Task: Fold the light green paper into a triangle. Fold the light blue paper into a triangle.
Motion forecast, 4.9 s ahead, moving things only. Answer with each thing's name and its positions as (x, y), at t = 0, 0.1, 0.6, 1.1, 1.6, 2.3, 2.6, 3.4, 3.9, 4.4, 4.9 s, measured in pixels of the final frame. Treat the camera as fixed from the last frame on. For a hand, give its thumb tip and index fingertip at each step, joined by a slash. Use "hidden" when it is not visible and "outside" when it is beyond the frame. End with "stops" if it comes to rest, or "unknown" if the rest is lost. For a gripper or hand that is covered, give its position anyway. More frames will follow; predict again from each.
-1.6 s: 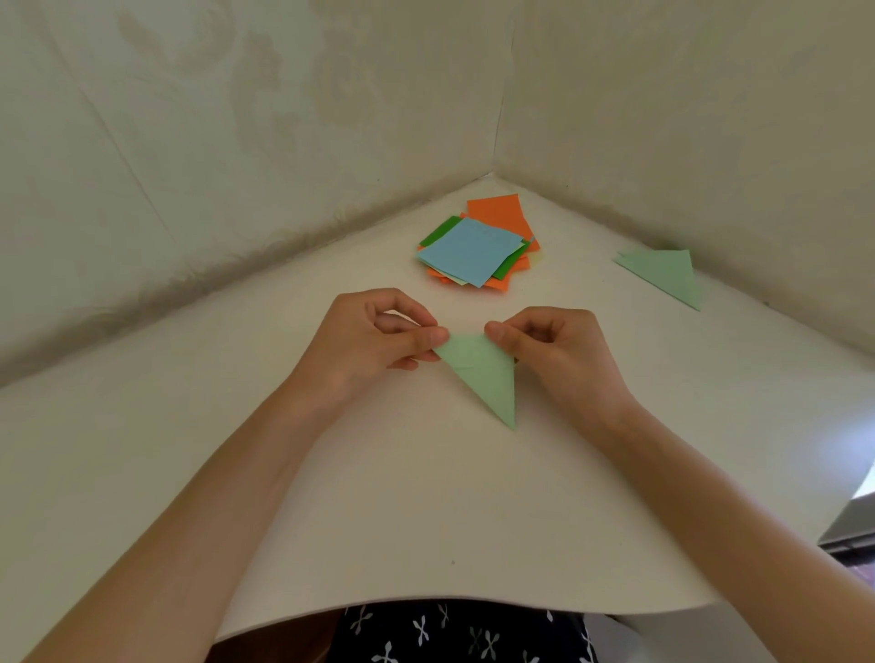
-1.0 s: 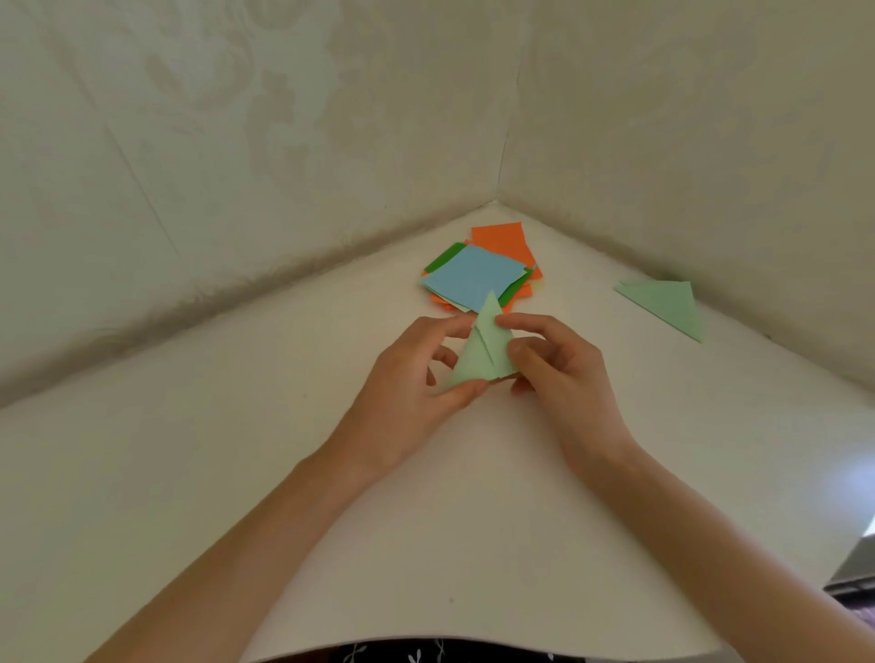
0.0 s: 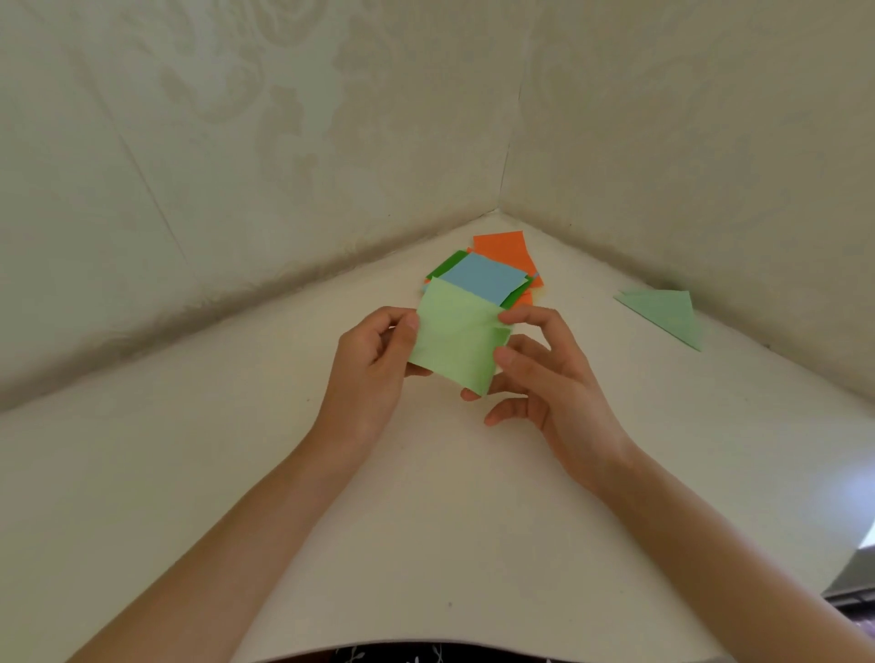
light green paper: (458, 335) (459, 337) (458, 348) (481, 356) (486, 373) (475, 378) (465, 381) (479, 353) (505, 356) (649, 310) (636, 306)
left hand: (409, 315)/(433, 326) (406, 313)/(428, 322) (412, 312)/(434, 326) (438, 315)/(468, 344) (462, 370)/(474, 338) (458, 357)/(473, 352) (468, 373)/(468, 362) (445, 349)/(456, 359) (475, 367)/(493, 340) (446, 376)/(460, 362) (439, 366)/(456, 355)
right hand: (494, 351)/(494, 325) (517, 343)/(502, 338) (505, 334)/(502, 352) (518, 327)/(539, 318) (537, 320)/(529, 322) (500, 356)/(492, 358) (502, 335)/(482, 359) (518, 331)/(519, 339) (524, 358)/(521, 350) (675, 323)/(665, 332) (646, 304)/(661, 326)

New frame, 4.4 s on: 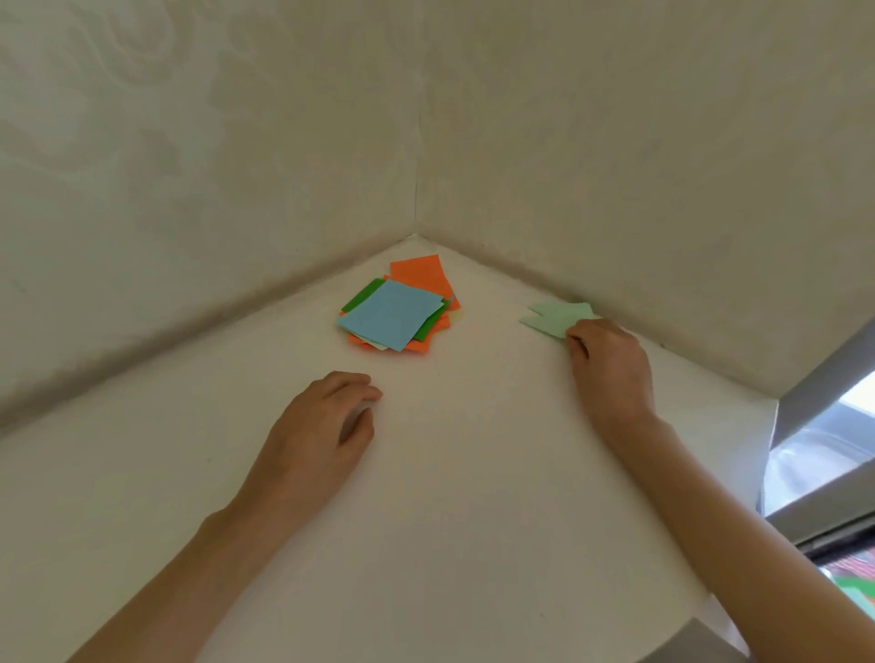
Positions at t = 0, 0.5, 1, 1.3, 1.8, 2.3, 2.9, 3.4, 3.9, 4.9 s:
light blue paper: (391, 313) (391, 313) (385, 316) (375, 322) (366, 377) (355, 396) (366, 402) (369, 397) (374, 394) (384, 373)
left hand: (364, 412)/(379, 395) (356, 402)/(373, 388) (304, 390)/(320, 383) (305, 389)/(321, 382) (340, 361)/(338, 364) (329, 370)/(328, 367) (342, 432)/(351, 428) (346, 412)/(329, 419) (380, 375)/(348, 353) (390, 354)/(390, 345)
right hand: (581, 333)/(574, 342) (554, 317)/(571, 336) (376, 354)/(378, 331) (405, 358)/(401, 355) (405, 348)/(408, 338) (407, 382)/(394, 382) (401, 411)/(409, 422) (399, 386)/(425, 397) (392, 388)/(424, 396) (418, 347)/(416, 357)

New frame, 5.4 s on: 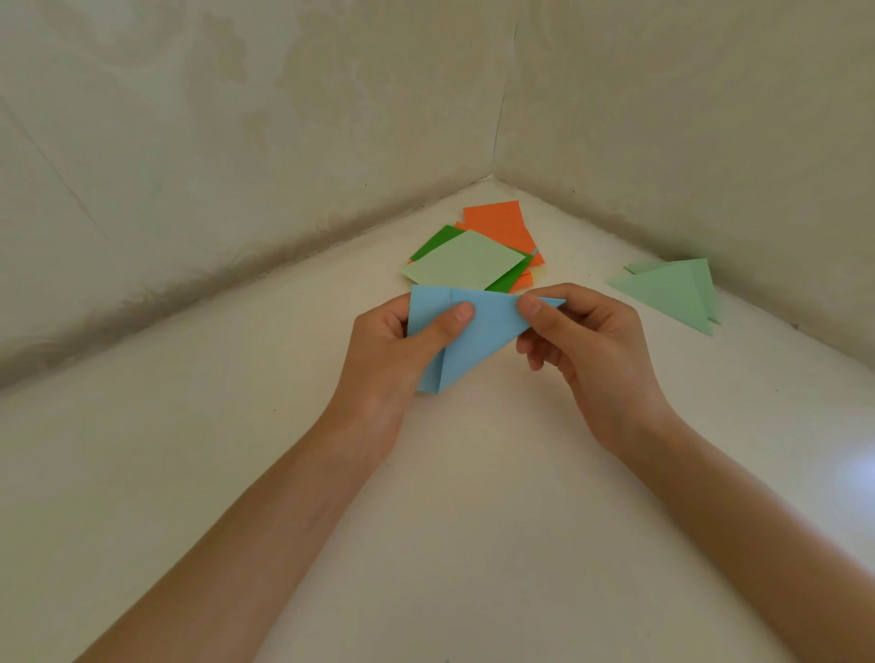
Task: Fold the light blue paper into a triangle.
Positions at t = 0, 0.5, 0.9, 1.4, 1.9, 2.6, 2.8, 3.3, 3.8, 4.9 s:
light blue paper: (468, 329) (462, 326) (464, 329) (463, 333) (457, 386) (481, 372) (447, 339) (451, 336) (447, 372) (453, 380)
left hand: (468, 305)/(470, 297) (460, 300)/(460, 294) (458, 304)/(461, 297) (454, 297)/(460, 302) (496, 321)/(487, 311) (462, 292)/(461, 318) (405, 274)/(420, 295) (409, 279)/(412, 300) (406, 350)/(389, 290) (409, 434)/(458, 415)
right hand: (520, 305)/(511, 308) (525, 302)/(514, 305) (524, 303)/(522, 314) (536, 296)/(518, 308) (503, 319)/(498, 337) (487, 325)/(485, 351) (484, 331)/(488, 359) (505, 315)/(512, 343) (486, 380)/(468, 382) (473, 391)/(488, 391)

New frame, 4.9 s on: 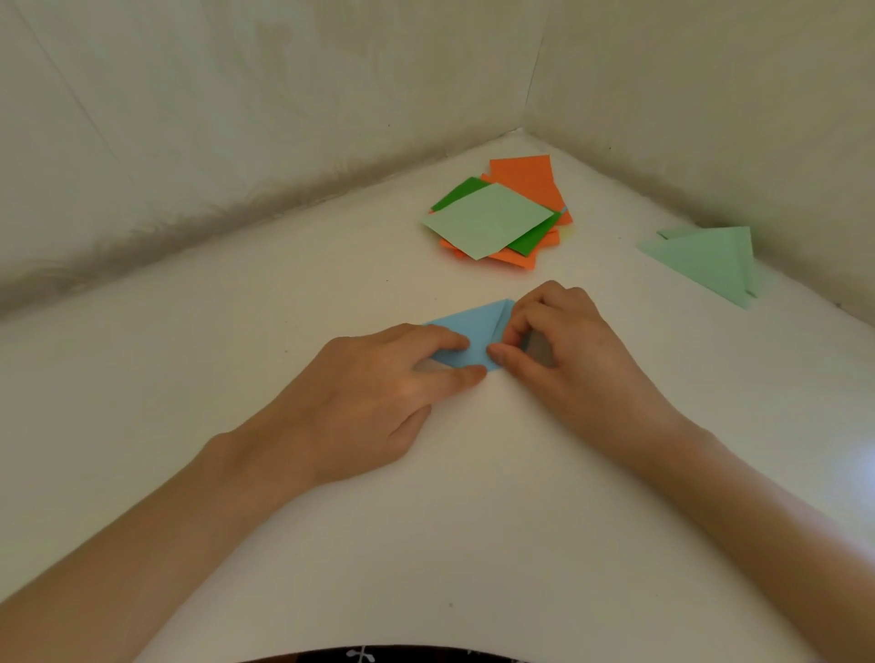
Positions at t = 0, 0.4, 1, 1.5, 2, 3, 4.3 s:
light blue paper: (470, 334) (478, 333) (483, 337) (462, 345) (468, 354) (455, 331) (456, 356)
left hand: (422, 383)/(473, 371) (418, 385)/(475, 370) (428, 386)/(464, 372) (463, 376)/(460, 322) (451, 371)/(463, 356) (433, 300)/(434, 280) (458, 338)/(461, 283)
right hand: (490, 347)/(506, 349) (485, 347)/(502, 317) (515, 361)/(502, 300) (497, 348)/(491, 347) (484, 358)/(487, 358) (512, 319)/(520, 262) (502, 344)/(507, 289)

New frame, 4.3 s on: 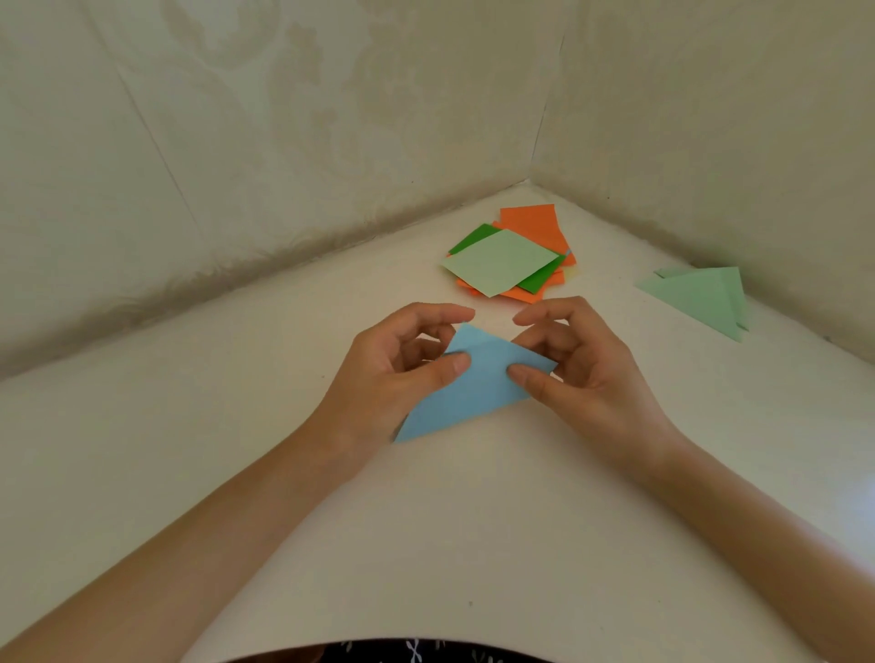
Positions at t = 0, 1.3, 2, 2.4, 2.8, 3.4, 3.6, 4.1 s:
light blue paper: (473, 380) (477, 370) (477, 363) (478, 360) (475, 358) (470, 367) (469, 361) (470, 356)
left hand: (474, 364)/(477, 317) (417, 381)/(439, 382) (439, 409)/(475, 408) (437, 411)/(490, 390) (444, 411)/(482, 399) (480, 413)/(483, 364) (480, 405)/(480, 377) (470, 391)/(485, 376)
right hand: (513, 370)/(516, 322) (521, 388)/(501, 387) (506, 418)/(507, 405) (502, 397)/(512, 399) (505, 392)/(512, 390) (508, 389)/(496, 364) (504, 388)/(492, 373) (523, 380)/(511, 380)

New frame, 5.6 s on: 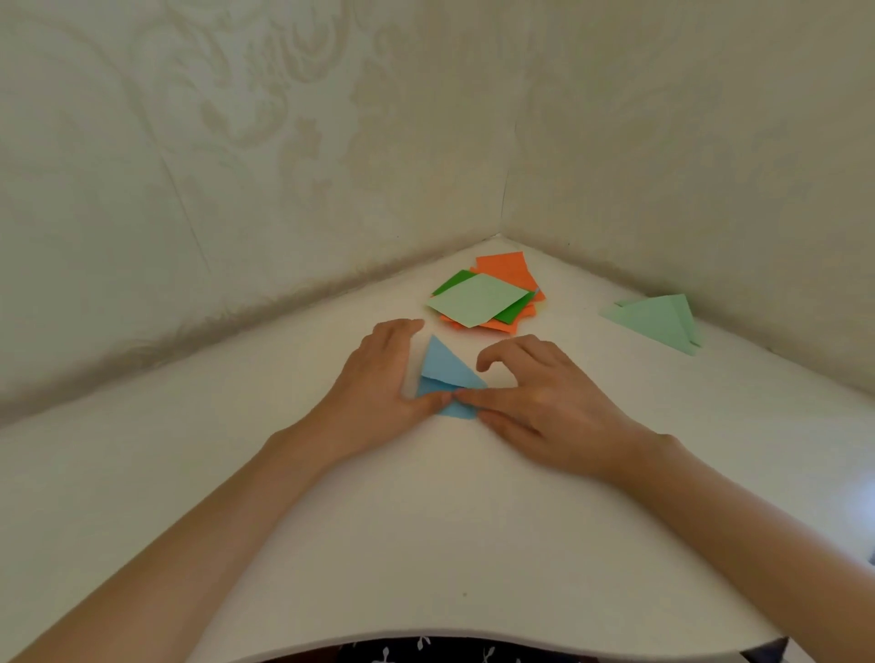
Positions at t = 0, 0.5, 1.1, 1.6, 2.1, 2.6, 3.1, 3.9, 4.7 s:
light blue paper: (448, 379) (467, 375) (455, 381) (454, 371) stops
left hand: (448, 390)/(424, 319) (450, 397)/(458, 383) (412, 429)/(447, 396) (423, 391)/(428, 397) (428, 371)/(419, 381) (422, 396)/(455, 389) (397, 408)/(445, 402) (417, 427)/(443, 396) (417, 426)/(443, 402)
right hand: (484, 403)/(463, 386) (510, 386)/(497, 369) (474, 413)/(482, 403) (471, 405)/(481, 400) (480, 373)/(495, 394) (480, 383)/(484, 371) (479, 390)/(468, 371) (476, 389)/(465, 362) (498, 350)/(503, 357)

